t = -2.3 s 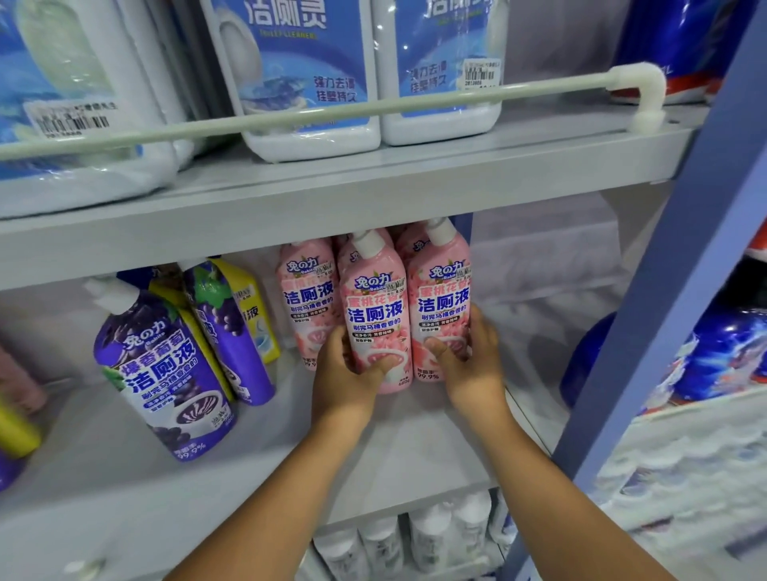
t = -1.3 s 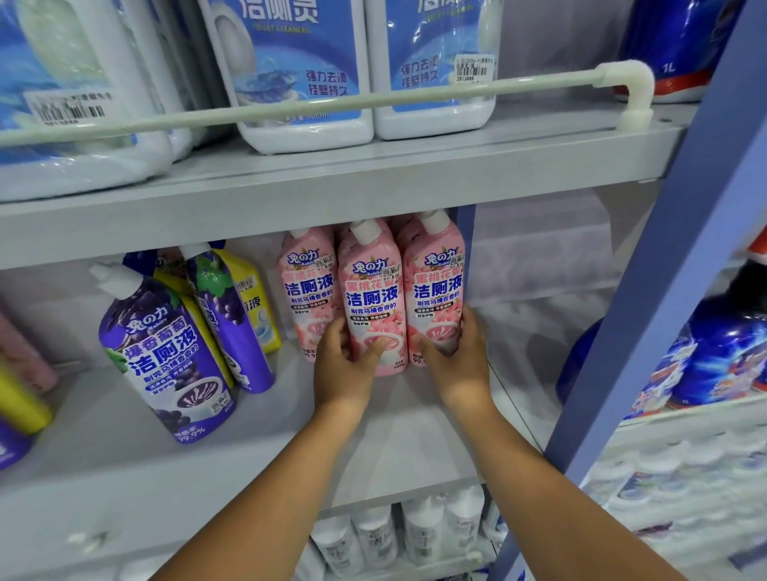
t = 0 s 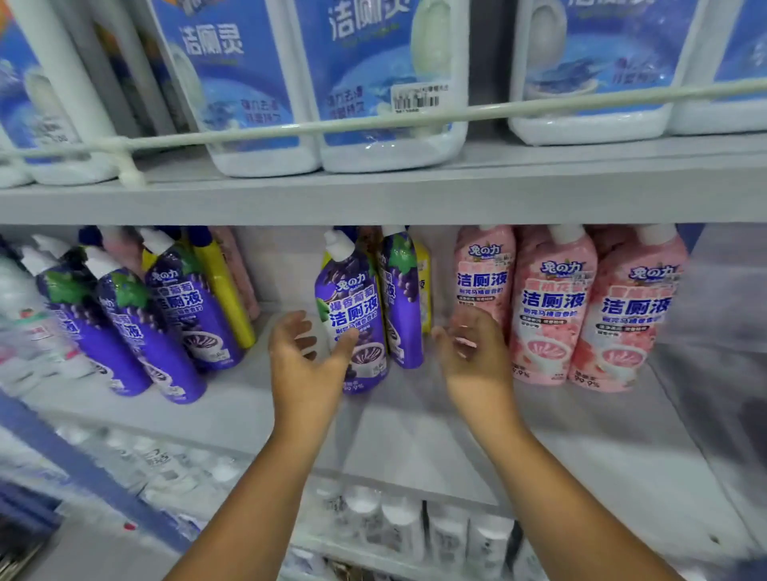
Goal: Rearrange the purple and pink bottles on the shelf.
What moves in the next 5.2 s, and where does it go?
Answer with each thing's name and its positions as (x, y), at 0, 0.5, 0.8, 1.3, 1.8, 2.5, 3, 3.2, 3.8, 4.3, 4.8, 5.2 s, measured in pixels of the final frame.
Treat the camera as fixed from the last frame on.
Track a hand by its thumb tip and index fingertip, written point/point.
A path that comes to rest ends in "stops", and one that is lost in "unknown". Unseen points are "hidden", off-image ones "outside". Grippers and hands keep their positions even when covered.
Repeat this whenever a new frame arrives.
purple toilet cleaner bottle: (350, 314) (280, 297) (281, 268) (289, 254) stops
purple toilet cleaner bottle: (401, 297) (400, 295) (399, 319) (297, 322) (257, 284) (252, 256) stops
yellow bottle with blue cap: (365, 288) (365, 288) (365, 288) (365, 288) (357, 301) (259, 321) (213, 325) (208, 327) stops
yellow bottle with blue cap: hidden hidden (278, 262) (278, 262) (278, 262) (328, 287) (250, 308) (249, 309) (262, 309) stops
pink toilet cleaner bottle: hidden hidden (182, 259) (182, 259) (182, 259) (182, 259) (182, 259) (182, 259) (314, 261) (305, 291) (367, 311) (441, 308)
left hand: (353, 332)/(314, 317) (296, 321)/(276, 307) (287, 281)/(273, 271) (306, 346)/(293, 320) (273, 295)/(251, 288) (263, 329)/(235, 313) (215, 341)/(185, 324) (206, 353)/(177, 369) (355, 276)/(335, 263) (347, 303)/(331, 297) (397, 341)/(383, 312) (448, 339)/(441, 314)
right hand: (434, 333)/(447, 320) (385, 311)/(400, 286) (387, 340)/(400, 313) (295, 347)/(303, 321) (325, 301)/(354, 276) (321, 275)/(357, 242) (233, 294)/(267, 283) (225, 299)/(254, 279) (377, 268)/(408, 242) (384, 263)/(412, 239) (377, 322)/(399, 302) (557, 325)/(600, 316)

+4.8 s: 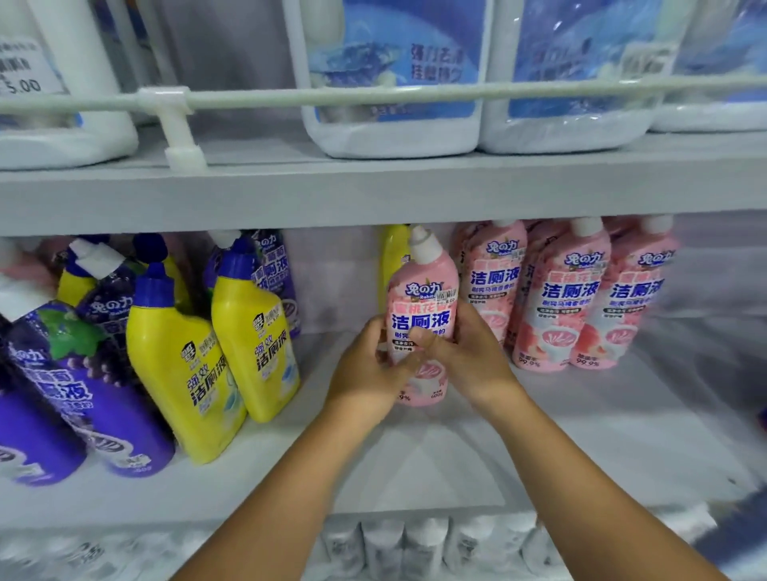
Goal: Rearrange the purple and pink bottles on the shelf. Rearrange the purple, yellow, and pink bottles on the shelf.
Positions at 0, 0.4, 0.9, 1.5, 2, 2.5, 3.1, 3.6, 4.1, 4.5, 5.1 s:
pink toilet cleaner bottle: (628, 295) (628, 295) (620, 288) (618, 284) (604, 319) stops
yellow bottle with blue cap: (183, 369) (183, 369) (183, 369) (183, 369) (183, 369) (183, 369) (193, 339) (240, 363) (309, 307) (298, 274) hidden
yellow bottle with blue cap: (255, 335) (255, 335) (255, 335) (255, 335) (255, 335) (255, 335) (248, 307) (261, 288) (327, 269) (316, 265) hidden
pink toilet cleaner bottle: (422, 321) (489, 309) (509, 297) (505, 294) (494, 306) stops
purple toilet cleaner bottle: (84, 383) (84, 383) (84, 383) (84, 383) (84, 383) (84, 383) (85, 382) (95, 392) (151, 373) (226, 333) (208, 313)
purple toilet cleaner bottle: (26, 431) (26, 431) (26, 431) (26, 431) (26, 431) (26, 431) (26, 431) (26, 431) (26, 431) (26, 431) outside
left hand: (429, 350)/(410, 320) (476, 341)/(465, 316) (493, 337)/(478, 314) (494, 333)/(473, 312) (302, 406)/(254, 395) (66, 463)/(15, 442) (143, 431)/(88, 385) (158, 441)/(123, 413) (211, 419)/(188, 380) (244, 388)/(238, 346) (14, 420)/outside
right hand: (407, 332)/(420, 307) (586, 314)/(620, 301) (585, 318)/(619, 300) (585, 330)/(618, 302) (409, 379)/(424, 346) (175, 412)/(207, 361) (169, 392)/(216, 337) (229, 390)/(257, 365) (298, 330)/(324, 317) (274, 318)/(307, 311) (253, 340)/(303, 301)

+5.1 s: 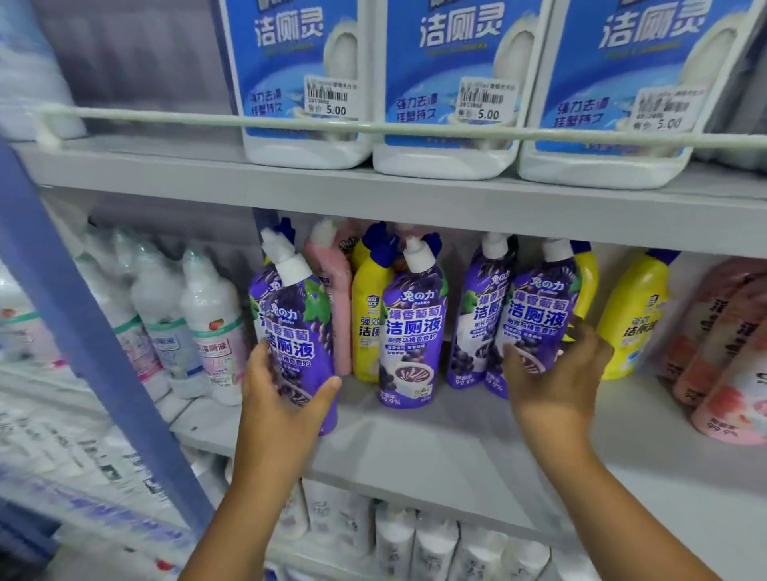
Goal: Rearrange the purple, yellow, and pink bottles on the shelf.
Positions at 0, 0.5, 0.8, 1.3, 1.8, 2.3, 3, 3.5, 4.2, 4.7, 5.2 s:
purple toilet cleaner bottle: (536, 321) (549, 298) stops
purple toilet cleaner bottle: (300, 345) (307, 345) (358, 358) (507, 360) (552, 338) (569, 309) stops
purple toilet cleaner bottle: (411, 326) (408, 327) (476, 352) (597, 341) (621, 291) stops
yellow bottle with blue cap: (373, 309) (373, 309) (373, 309) (373, 309) (373, 309) (388, 321) (475, 372) (507, 322) stops
yellow bottle with blue cap: (449, 299) (449, 299) (449, 299) (449, 299) (449, 299) (431, 318) (586, 398) (610, 371) stops
pink toilet cleaner bottle: (332, 294) (332, 294) (332, 294) (332, 294) (332, 294) (332, 294) (332, 294) (332, 294) (325, 299) (410, 358) (478, 384)
purple toilet cleaner bottle: (266, 294) (266, 294) (266, 294) (266, 294) (266, 294) (266, 294) (266, 294) (266, 294) (284, 327) (293, 320) (289, 325)
left hand: (339, 378)/(280, 336) (342, 387)/(291, 343) (390, 411)/(343, 350) (540, 421)/(468, 340) (566, 384)/(510, 335) (404, 302)/(370, 262) (495, 356)/(480, 315) (472, 340)/(443, 297) (303, 313)/(265, 269) (292, 308)/(262, 268) (393, 259)/(364, 244)
right hand: (507, 350)/(564, 322) (387, 344)/(423, 317) (456, 364)/(490, 342) (576, 348)/(607, 331) (624, 344)/(627, 338) (417, 256)/(421, 254) (587, 341)/(600, 326) (663, 350)/(684, 340) (317, 284)/(321, 272) (411, 338)/(429, 309) (469, 368)/(489, 322)

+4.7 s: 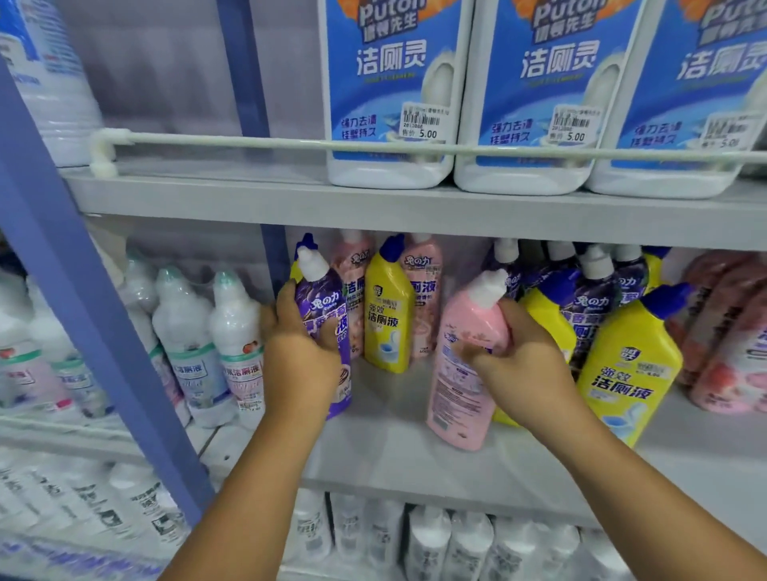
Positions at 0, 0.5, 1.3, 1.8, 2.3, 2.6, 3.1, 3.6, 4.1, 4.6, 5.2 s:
pink toilet cleaner bottle: (469, 363) (537, 382) (567, 389) (571, 390) (560, 391) (553, 388) (654, 402) outside outside outside outside
yellow bottle with blue cap: (388, 307) (394, 308) (486, 363) (488, 354) stops
pink toilet cleaner bottle: (422, 294) (422, 294) (422, 294) (422, 300) (421, 340) (419, 367) (539, 412) outside outside (765, 387) outside
purple toilet cleaner bottle: (324, 335) (312, 347) stops
left hand: (326, 323)/(293, 285) (416, 269)/(383, 255) (514, 314)/(501, 285) (438, 265)/(411, 242) (448, 363)/(413, 331) (447, 385)/(417, 351) (593, 442)/(539, 373) outside outside outside/(736, 355) outside
right hand: (457, 344)/(470, 315) (516, 368)/(529, 323) (540, 379)/(558, 323) (540, 382)/(573, 335) (527, 419)/(547, 379) (522, 421)/(538, 388) (626, 456)/(615, 409) outside outside outside outside

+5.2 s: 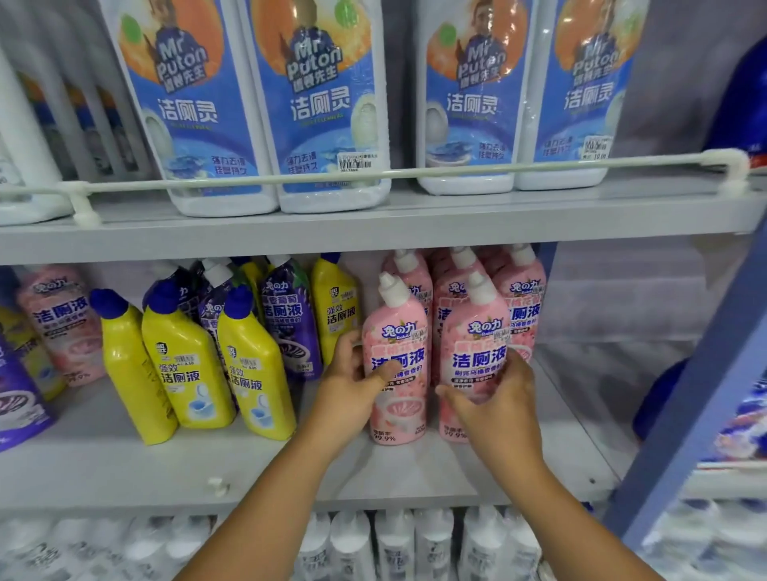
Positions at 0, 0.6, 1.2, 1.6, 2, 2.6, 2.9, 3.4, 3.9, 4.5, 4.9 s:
pink toilet cleaner bottle: (475, 357) (467, 334) stops
yellow bottle with blue cap: (135, 369) (135, 369) (135, 369) (135, 369) (135, 369) (148, 366) (156, 365) (154, 366) (148, 362) stops
pink toilet cleaner bottle: (397, 362) (406, 339) stops
purple toilet cleaner bottle: (17, 401) (17, 401) (17, 401) (17, 401) outside (125, 341) (104, 327) stops
pink toilet cleaner bottle: (64, 325) (64, 325) (64, 325) (64, 325) (64, 325) (64, 325) (65, 315) (67, 343) (170, 378) (380, 388) (443, 376)
left hand: (395, 365)/(377, 336) (404, 341)/(388, 316) (380, 359)/(365, 330) (168, 402)/(149, 388) outside (120, 365)/(106, 349) (29, 293)/(3, 277) (38, 310)/(25, 301) (49, 333)/(56, 296) (251, 359)/(204, 313) (288, 346)/(214, 314)
right hand: (435, 389)/(493, 349) (432, 361)/(494, 328) (454, 373)/(490, 351) (247, 414)/(272, 375) (82, 405)/(144, 358) (117, 393)/(148, 364) (128, 389)/(166, 358) (129, 394)/(165, 388) (95, 420)/(123, 375) (345, 418)/(362, 381) (421, 408)/(450, 365)

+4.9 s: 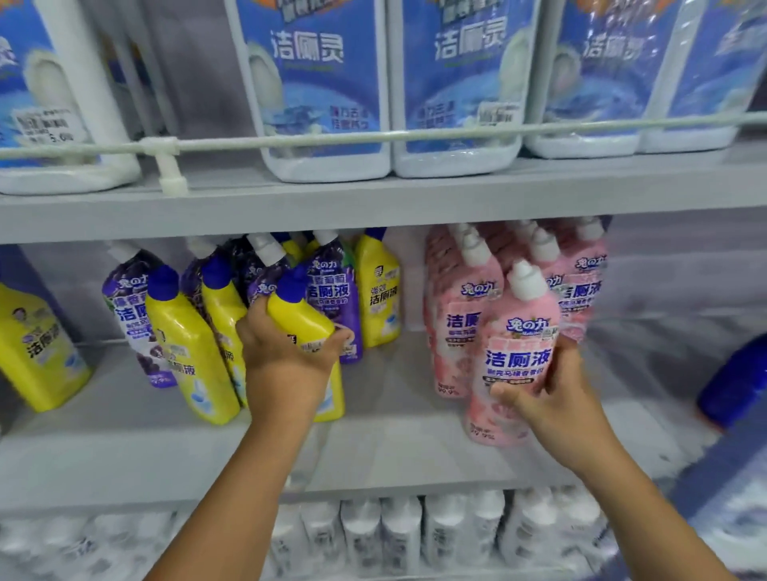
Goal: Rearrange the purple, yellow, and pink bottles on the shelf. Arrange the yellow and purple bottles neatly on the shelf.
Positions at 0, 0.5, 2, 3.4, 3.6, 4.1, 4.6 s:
yellow bottle with blue cap: (304, 347) (310, 344) (310, 344) (310, 344) (310, 344) (310, 347) (218, 365)
yellow bottle with blue cap: (192, 350) (192, 350) (192, 350) (192, 350) (192, 350) (192, 350) (112, 348)
pink toilet cleaner bottle: (464, 317) (464, 317) (482, 319) (472, 317) stops
pink toilet cleaner bottle: (513, 357) (598, 327) (588, 312) (591, 309) (577, 325) (577, 325) hidden
left hand: (348, 329)/(266, 295) (412, 375)/(382, 351) (465, 335)/(448, 321) (473, 341)/(451, 324) (421, 341)/(395, 331) (197, 363)/(144, 346) (143, 361)/(97, 338)
right hand: (496, 391)/(525, 346) (586, 355)/(609, 312) (556, 344)/(593, 316) (563, 350)/(586, 331) (557, 360)/(594, 346) (295, 376)/(318, 338) (208, 398)/(218, 367)

